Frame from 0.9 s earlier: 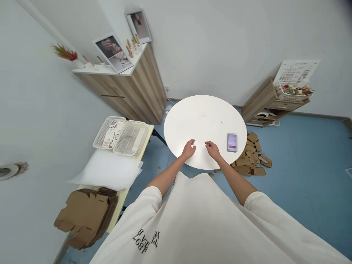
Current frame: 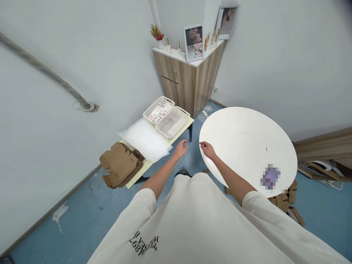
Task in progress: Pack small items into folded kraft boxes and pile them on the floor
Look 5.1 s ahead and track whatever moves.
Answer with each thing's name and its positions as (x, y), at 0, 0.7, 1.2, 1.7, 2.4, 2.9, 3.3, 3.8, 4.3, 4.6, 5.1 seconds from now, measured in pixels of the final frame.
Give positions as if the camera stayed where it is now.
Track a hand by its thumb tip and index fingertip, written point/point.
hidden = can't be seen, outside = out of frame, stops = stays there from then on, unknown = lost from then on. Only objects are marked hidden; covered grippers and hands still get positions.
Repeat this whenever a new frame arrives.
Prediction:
small clear plastic case: hidden hidden hidden hidden (170, 126) (200, 132) (227, 150) (233, 158) stops
left hand: (187, 146)/(188, 141) (162, 137)/(167, 134) (161, 137)/(166, 133) (161, 136)/(167, 133) (165, 129)/(169, 121) (195, 134)/(201, 127) (221, 151)/(224, 145) (228, 160)/(230, 155) (229, 161)/(229, 157) (229, 158)/(230, 153) (229, 161)/(230, 158)
right hand: (202, 146)/(199, 144) (173, 135)/(171, 134) (169, 134)/(169, 134) (170, 133)/(169, 133) (174, 126)/(175, 127) (206, 133)/(204, 134) (233, 152)/(232, 150) (239, 164)/(238, 158) (236, 165)/(234, 159) stops

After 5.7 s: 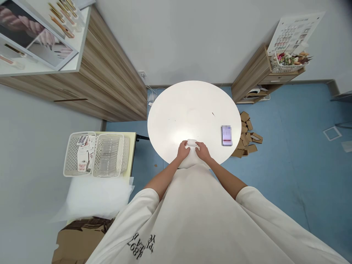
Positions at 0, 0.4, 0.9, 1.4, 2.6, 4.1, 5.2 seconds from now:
left hand: (188, 149)/(188, 142) (187, 145)/(187, 142) (188, 143)/(188, 144) (188, 143)/(188, 143) (187, 150)/(183, 142) (174, 151)/(174, 146) (88, 156)/(88, 151)
right hand: (197, 148)/(195, 143) (197, 145)/(195, 144) (197, 144)/(195, 145) (198, 146)/(195, 146) (198, 144)/(194, 141) (184, 146)/(180, 144) (103, 155)/(100, 154)

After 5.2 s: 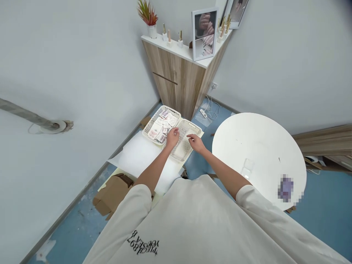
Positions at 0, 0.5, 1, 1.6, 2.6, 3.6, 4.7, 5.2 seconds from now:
card of pink press-on nails: hidden hidden (168, 122) (196, 126) (257, 171) (251, 173) stops
left hand: (178, 132)/(179, 129) (171, 125)/(171, 121) (171, 125)/(170, 120) (198, 128)/(196, 125) (251, 171)/(250, 169) (246, 176)/(245, 172) (249, 166)/(247, 161) (249, 166)/(247, 160)
right hand: (190, 139)/(186, 136) (189, 133)/(186, 130) (191, 132)/(188, 130) (201, 131)/(199, 130) (261, 176)/(259, 172) (255, 179)/(251, 174) (258, 171)/(256, 166) (261, 169)/(258, 165)

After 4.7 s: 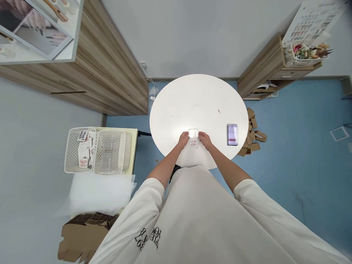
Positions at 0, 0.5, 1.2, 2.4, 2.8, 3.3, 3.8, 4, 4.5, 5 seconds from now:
small clear plastic case: (194, 138) (193, 138) (192, 141) (191, 140) (178, 139) (170, 135) stops
card of pink press-on nails: (194, 143) (194, 143) (192, 141) (191, 140) (178, 139) (170, 135) stops
left hand: (190, 138)/(189, 133) (189, 138)/(188, 131) (186, 146)/(188, 140) (188, 158)/(192, 150) (172, 154)/(177, 146) (164, 150)/(170, 141) (164, 158)/(167, 148) (168, 166)/(170, 156) (162, 192)/(163, 181) (129, 206)/(130, 197)
right hand: (199, 137)/(198, 132) (198, 135)/(198, 131) (198, 142)/(197, 138) (196, 154)/(193, 145) (184, 151)/(180, 142) (174, 148)/(173, 138) (178, 156)/(178, 147) (183, 163)/(182, 153) (177, 184)/(174, 173) (148, 197)/(146, 187)

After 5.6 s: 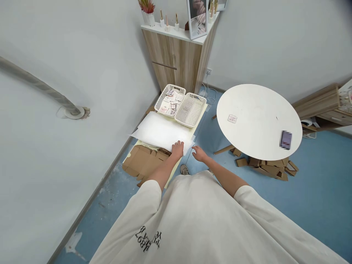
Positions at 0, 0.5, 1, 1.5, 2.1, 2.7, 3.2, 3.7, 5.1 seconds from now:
small clear plastic case: (232, 119) (232, 119) (232, 119) (232, 119) (232, 119) (232, 119) (232, 119) (232, 119) (250, 129)
card of pink press-on nails: (232, 119) (232, 119) (232, 119) (232, 119) (232, 119) (232, 119) (232, 119) (232, 119) (251, 128)
thin white foam wrap sheet: hidden hidden hidden (177, 137) (203, 138) (238, 130) (246, 128) stops
left hand: (182, 151)/(183, 145) (180, 147)/(182, 146) (178, 144)/(177, 139) (179, 143)/(178, 135) (215, 154)/(220, 147) (244, 143)/(249, 136) (249, 140)/(251, 137) (243, 137)/(246, 135) (251, 129)/(255, 126)
right hand: (194, 153)/(192, 147) (194, 152)/(192, 147) (193, 151)/(191, 148) (192, 147)/(191, 144) (220, 137)/(220, 132) (257, 137)/(253, 134) (262, 137)/(259, 134) (256, 137)/(253, 134) (258, 142)/(254, 139)

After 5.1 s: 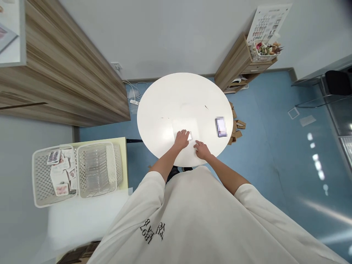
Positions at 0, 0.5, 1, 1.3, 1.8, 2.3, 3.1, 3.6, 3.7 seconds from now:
left hand: (186, 141)/(189, 134) (187, 140)/(189, 134) (183, 138)/(183, 134) (188, 145)/(191, 142) (188, 146)/(191, 138) (187, 146)/(191, 136) (184, 144)/(187, 132) (177, 140)/(171, 136) (178, 139)/(172, 137)
right hand: (198, 151)/(194, 147) (199, 151)/(194, 145) (198, 140)/(193, 138) (196, 136)/(193, 133) (196, 134)/(194, 131) (196, 136)/(200, 134) (190, 138)/(188, 136) (188, 142)/(185, 136) (188, 142)/(185, 136)

